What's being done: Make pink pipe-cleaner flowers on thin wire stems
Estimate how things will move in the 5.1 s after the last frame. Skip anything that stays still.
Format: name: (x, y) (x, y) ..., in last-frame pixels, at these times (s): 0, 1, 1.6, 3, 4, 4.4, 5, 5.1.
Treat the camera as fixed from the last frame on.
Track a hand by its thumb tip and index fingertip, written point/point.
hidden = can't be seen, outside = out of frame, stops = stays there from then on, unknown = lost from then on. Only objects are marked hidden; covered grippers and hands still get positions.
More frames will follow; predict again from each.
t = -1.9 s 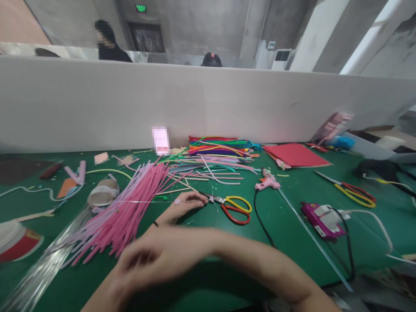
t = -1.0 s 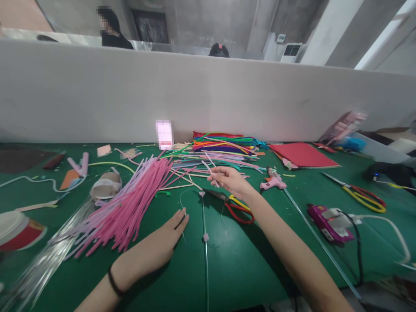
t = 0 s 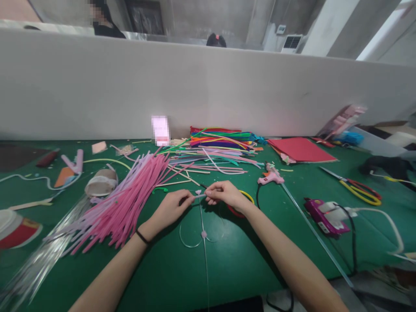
thin wire stem with pink buds: (203, 234) (203, 234) (203, 234) (203, 234) (203, 245) (202, 242) (214, 239) (215, 240)
long pale pink pipe cleaner: (211, 160) (211, 160) (208, 156) (219, 197) (222, 198) (222, 197) (225, 198) (224, 201)
short pale pink pipe cleaner piece: (202, 197) (208, 177) stops
left hand: (195, 198)/(192, 206) (191, 195)/(192, 183) (192, 197)/(196, 191) (187, 198)/(190, 199) (192, 201)/(194, 203) stops
right hand: (206, 194)/(205, 195) (215, 181)/(214, 183) (208, 159)/(211, 155) (208, 200)/(206, 201) (207, 200)/(206, 201) (208, 200)/(208, 200) (210, 200)/(209, 203) (211, 200)/(209, 203)

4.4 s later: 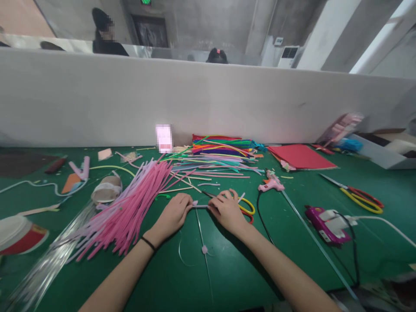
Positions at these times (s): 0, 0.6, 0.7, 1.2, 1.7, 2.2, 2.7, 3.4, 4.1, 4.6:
thin wire stem with pink buds: (204, 249) (216, 246) (217, 247) (217, 247) (216, 246) (211, 252) (199, 253) (203, 256) (208, 251) (210, 254)
long pale pink pipe cleaner: (224, 205) (226, 205) (225, 208) (227, 208) (227, 202) (222, 197) (224, 197) (222, 189) (224, 194) (225, 194)
left hand: (192, 206)/(194, 208) (193, 206)/(195, 208) (194, 206)/(195, 208) (194, 206)/(195, 210) (195, 206)/(198, 207) (195, 205)/(196, 208) (191, 208)/(192, 205) (200, 213)/(200, 214) (202, 209)/(203, 206) (200, 210)/(203, 208)

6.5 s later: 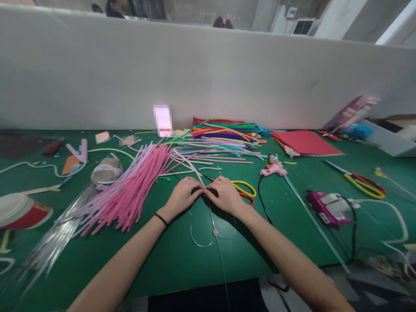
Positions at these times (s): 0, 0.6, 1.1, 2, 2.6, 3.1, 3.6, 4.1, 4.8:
thin wire stem with pink buds: (215, 232) (212, 228) (212, 229) (211, 228) (219, 219) (221, 219) (220, 217) (219, 216) (211, 223)
long pale pink pipe cleaner: (192, 166) (179, 179) (183, 170) (187, 169) (177, 181) (179, 190) (177, 186) (173, 185) (179, 175)
left hand: (204, 190)/(204, 192) (205, 190)/(206, 190) (205, 186)/(205, 186) (205, 187)/(206, 188) (202, 189)/(204, 188) (205, 192)/(207, 192) (203, 188)/(200, 192) (200, 185)/(199, 185) (200, 185)/(198, 184)
right hand: (205, 192)/(206, 192) (207, 190)/(207, 190) (206, 192)/(205, 188) (204, 192)/(207, 192) (207, 185)/(210, 190) (212, 180)/(216, 187) (215, 179)/(218, 184) (212, 178)/(217, 182) (210, 191)/(206, 178)

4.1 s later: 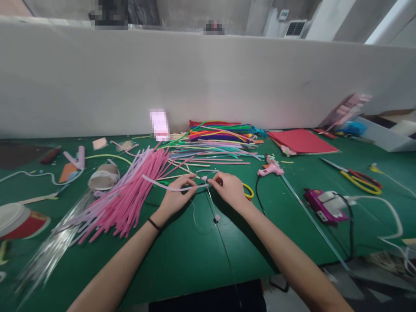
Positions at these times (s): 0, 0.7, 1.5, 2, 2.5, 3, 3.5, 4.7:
thin wire stem with pink buds: (217, 218) (209, 225) (210, 236) (211, 236) (199, 216) (202, 217) (205, 221) (214, 220)
long pale pink pipe cleaner: (170, 188) (177, 178) (179, 181) (176, 185) (171, 163) (166, 162) (171, 166) (184, 170)
left hand: (197, 188)/(196, 188) (197, 188)/(196, 187) (197, 187)/(194, 187) (174, 162)/(168, 149) (202, 168)/(203, 163) (196, 166)/(203, 157) (199, 168)/(197, 170) (200, 173)/(198, 177)
right hand: (209, 180)/(214, 184) (207, 193)/(204, 180) (207, 191)/(204, 188) (208, 188)/(204, 185) (203, 168)/(199, 163) (203, 162)/(199, 158) (199, 168)/(198, 164) (204, 167)/(205, 167)

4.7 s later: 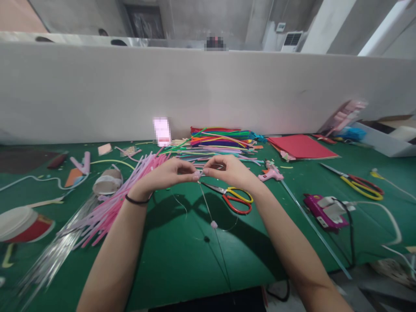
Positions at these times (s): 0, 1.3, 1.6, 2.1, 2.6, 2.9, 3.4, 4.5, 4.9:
thin wire stem with pink buds: (214, 224) (215, 223) (216, 222) (215, 226) (204, 227) (207, 226) (207, 224) (212, 224) (211, 225)
long pale pink pipe cleaner: (185, 176) (187, 175) (187, 176) (188, 175) (189, 176) (185, 176) (179, 182) (192, 179) (188, 178)
right hand: (204, 172)/(205, 173) (200, 173)/(205, 176) (204, 173)/(206, 177) (202, 170)/(203, 177) (200, 177)/(201, 179) (199, 176)/(198, 175) (211, 167)/(207, 162) (208, 178)/(206, 178) (212, 179)/(206, 179)

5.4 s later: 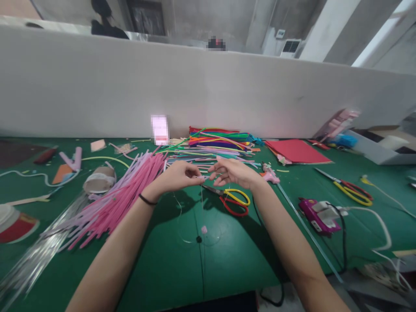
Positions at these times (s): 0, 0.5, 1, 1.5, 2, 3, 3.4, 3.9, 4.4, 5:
thin wire stem with pink buds: (204, 230) (206, 233) (208, 232) (207, 233) (200, 232) (194, 240) (195, 242) (191, 226) (185, 225) (193, 221)
long pale pink pipe cleaner: (182, 178) (180, 179) (177, 182) (174, 183) (172, 183) (172, 186) (172, 187) (171, 171) (172, 167) (186, 172)
left hand: (206, 180)/(201, 183) (207, 182)/(204, 185) (206, 184)/(201, 186) (204, 186)/(201, 187) (202, 185)/(201, 186) (203, 191)/(201, 192) (203, 190)/(200, 192) (151, 182)/(158, 173) unknown
right hand: (213, 160)/(208, 172) (207, 178)/(207, 181) (204, 175)/(205, 180) (203, 181)/(203, 183) (203, 184)/(203, 184) (203, 186)/(206, 192) (203, 189)/(204, 192) (205, 177)/(208, 180) (202, 179)/(206, 182) (205, 174)/(208, 177)

